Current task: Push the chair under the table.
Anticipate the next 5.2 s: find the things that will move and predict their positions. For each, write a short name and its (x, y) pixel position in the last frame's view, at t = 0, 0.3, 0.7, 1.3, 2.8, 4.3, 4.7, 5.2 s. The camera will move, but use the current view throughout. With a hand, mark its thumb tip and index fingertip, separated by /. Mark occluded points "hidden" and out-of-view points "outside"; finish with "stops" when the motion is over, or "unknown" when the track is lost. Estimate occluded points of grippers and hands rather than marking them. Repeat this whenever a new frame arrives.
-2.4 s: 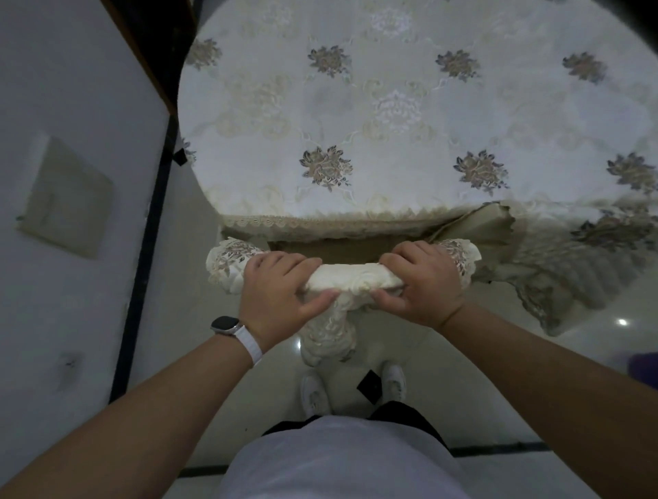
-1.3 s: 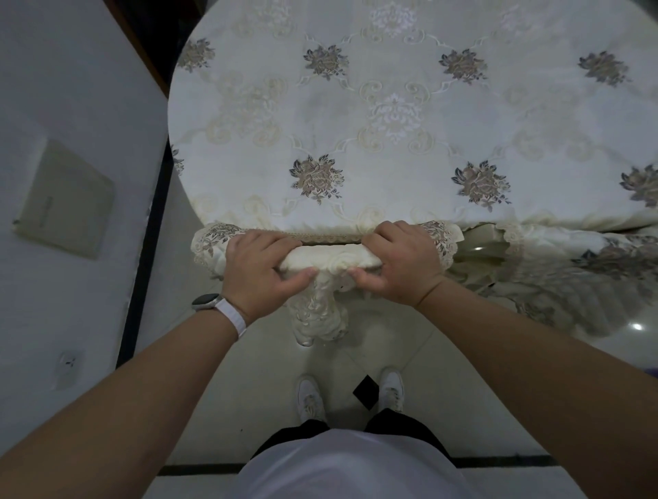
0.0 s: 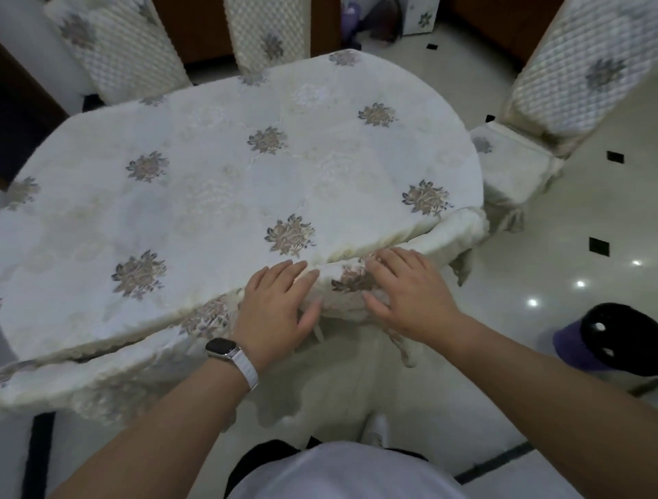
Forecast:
dining chair with cream quilted cover: (355, 286) (355, 286) (355, 286) (390, 276) (376, 281) (271, 392) hidden hidden
left hand: (315, 299)/(310, 276) (366, 281)/(361, 258) (379, 270)/(377, 251) (381, 262)/(364, 254) (351, 276)/(327, 268) (85, 472)/(62, 455) outside outside
right hand: (369, 292)/(375, 265) (411, 270)/(419, 246) (411, 262)/(417, 240) (414, 254)/(416, 237) (394, 258)/(401, 244) (120, 415)/(108, 381) outside outside

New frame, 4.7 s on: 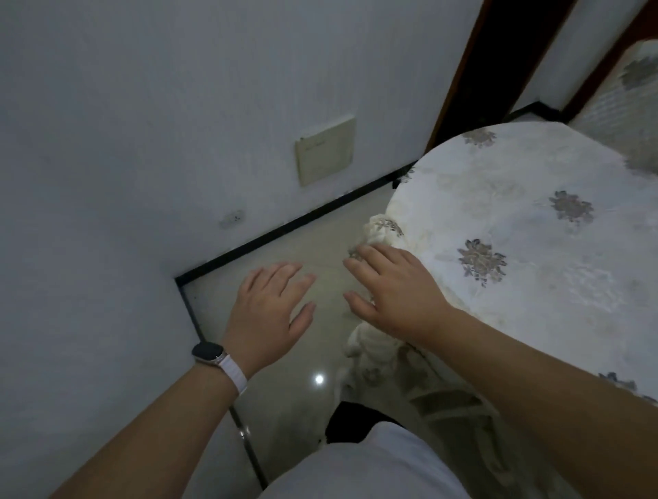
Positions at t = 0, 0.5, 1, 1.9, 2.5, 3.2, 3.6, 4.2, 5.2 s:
left hand: (308, 302)/(305, 277) (248, 190)/(244, 176) (276, 104)/(275, 93) (350, 24)/(356, 15) (451, 5)/outside (517, 8)/(527, 4) (549, 6)/(561, 4) outside outside
right hand: (349, 292)/(353, 263) (285, 182)/(287, 166) (308, 100)/(312, 92) (376, 38)/(390, 37) (472, 14)/(484, 15) (537, 9)/(550, 13) (567, 12)/(581, 17) outside outside

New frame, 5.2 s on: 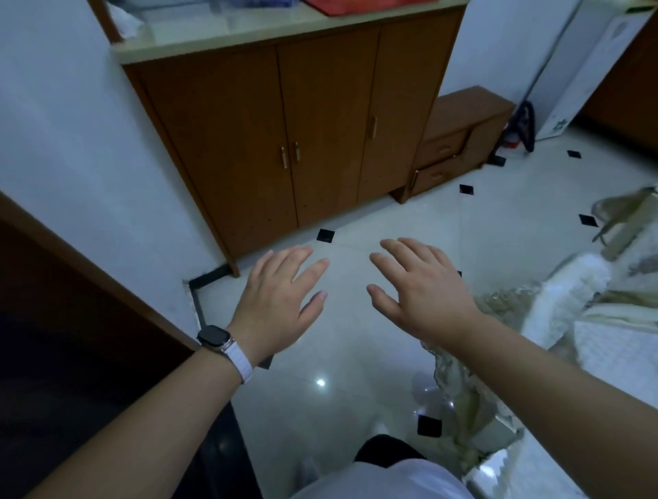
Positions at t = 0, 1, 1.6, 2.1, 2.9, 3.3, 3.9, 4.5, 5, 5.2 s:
dining chair with cream quilted cover: (540, 345) (540, 345) (540, 345) (540, 345) (540, 345) (510, 377) (534, 393) (569, 411) (563, 408) (563, 402)
left hand: (318, 290)/(318, 263) (450, 140)/(456, 131) (505, 137)/(521, 135) (532, 191)/(557, 199) (557, 278)/(572, 289) (563, 283)/(575, 294) (604, 303)/(616, 315) outside (656, 322)/outside outside
right hand: (375, 285)/(382, 261) (477, 151)/(487, 149) (537, 158)/(559, 166) (531, 230)/(549, 251) (535, 317)/(546, 349) (542, 318)/(543, 348) (580, 344)/(580, 377) (634, 363)/(631, 399) (636, 356)/(631, 394) (644, 348)/(635, 388)

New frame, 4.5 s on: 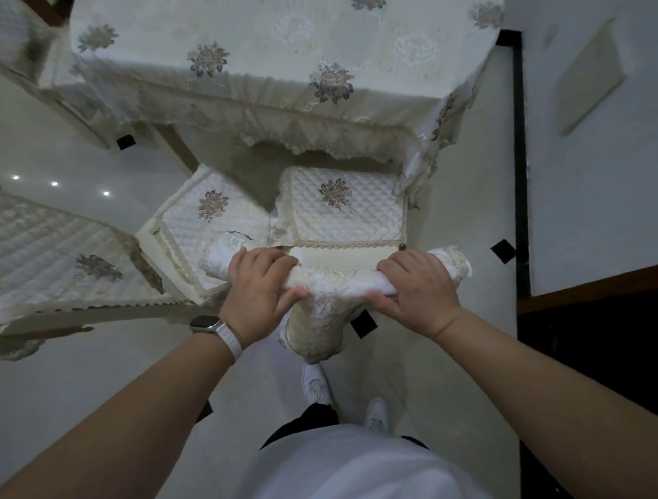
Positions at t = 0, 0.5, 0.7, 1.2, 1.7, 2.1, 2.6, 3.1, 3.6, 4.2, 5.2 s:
dining chair with cream quilted cover: (334, 273) (334, 276) (329, 278) (321, 272) (316, 276) (340, 265) (345, 218) (337, 173) (335, 140) (352, 143) (331, 161)
left hand: (304, 278)/(290, 262) (304, 284)/(283, 263) (296, 281)/(274, 259) (287, 275)/(265, 253) (287, 273)/(263, 254) (320, 263)/(296, 245) (321, 194)/(298, 184) (322, 110)/(301, 111) (319, 58)/(300, 66) (324, 59)/(312, 62) (274, 88)/(267, 70)
right hand: (367, 284)/(386, 269) (357, 285)/(381, 271) (345, 283)/(374, 270) (335, 278)/(366, 268) (334, 276)/(367, 266) (367, 259)/(401, 248) (370, 193)/(400, 188) (368, 115)/(397, 119) (359, 64)/(386, 73) (363, 71)/(392, 76) (318, 81)/(322, 69)

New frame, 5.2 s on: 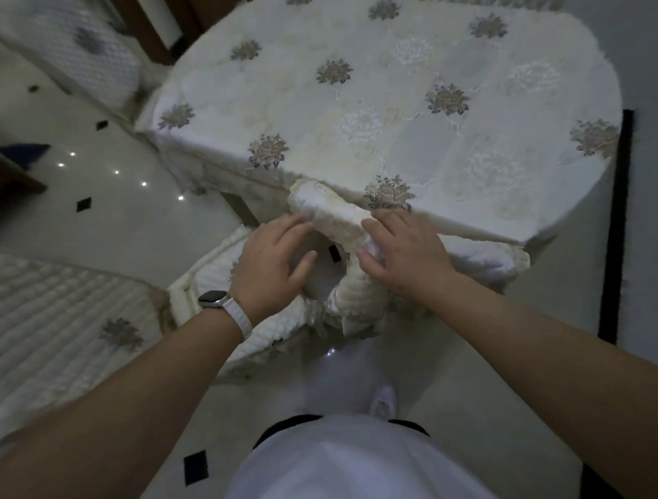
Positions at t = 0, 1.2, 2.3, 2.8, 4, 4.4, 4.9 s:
left hand: (310, 253)/(307, 227) outside outside outside outside outside outside
right hand: (363, 249)/(372, 227) outside outside outside outside outside outside

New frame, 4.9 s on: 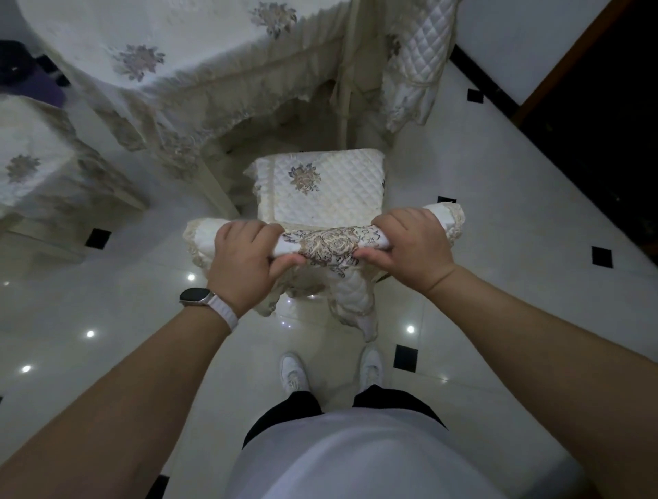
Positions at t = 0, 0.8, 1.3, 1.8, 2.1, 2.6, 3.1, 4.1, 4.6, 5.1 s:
dining chair with cream quilted cover: (327, 242) (291, 208) (286, 200) (305, 177) (312, 170) (294, 133) (300, 132) (285, 105) (281, 100) (280, 98)
left hand: (301, 248)/(275, 235) (229, 192)/(213, 188) (235, 173)/(215, 174) (304, 136)/(271, 148) (320, 129)/(292, 136) (281, 54)/(258, 77) (275, 51)/(262, 70) (270, 14)/(254, 33) (262, 0)/(246, 24) (262, 1)/(246, 23)
right hand: (355, 243)/(382, 226) (289, 186)/(328, 179) (290, 165)/(325, 156) (349, 122)/(365, 114) (362, 104)/(370, 97) (326, 44)/(342, 44) (311, 53)/(329, 47) (301, 3)/outside outside outside

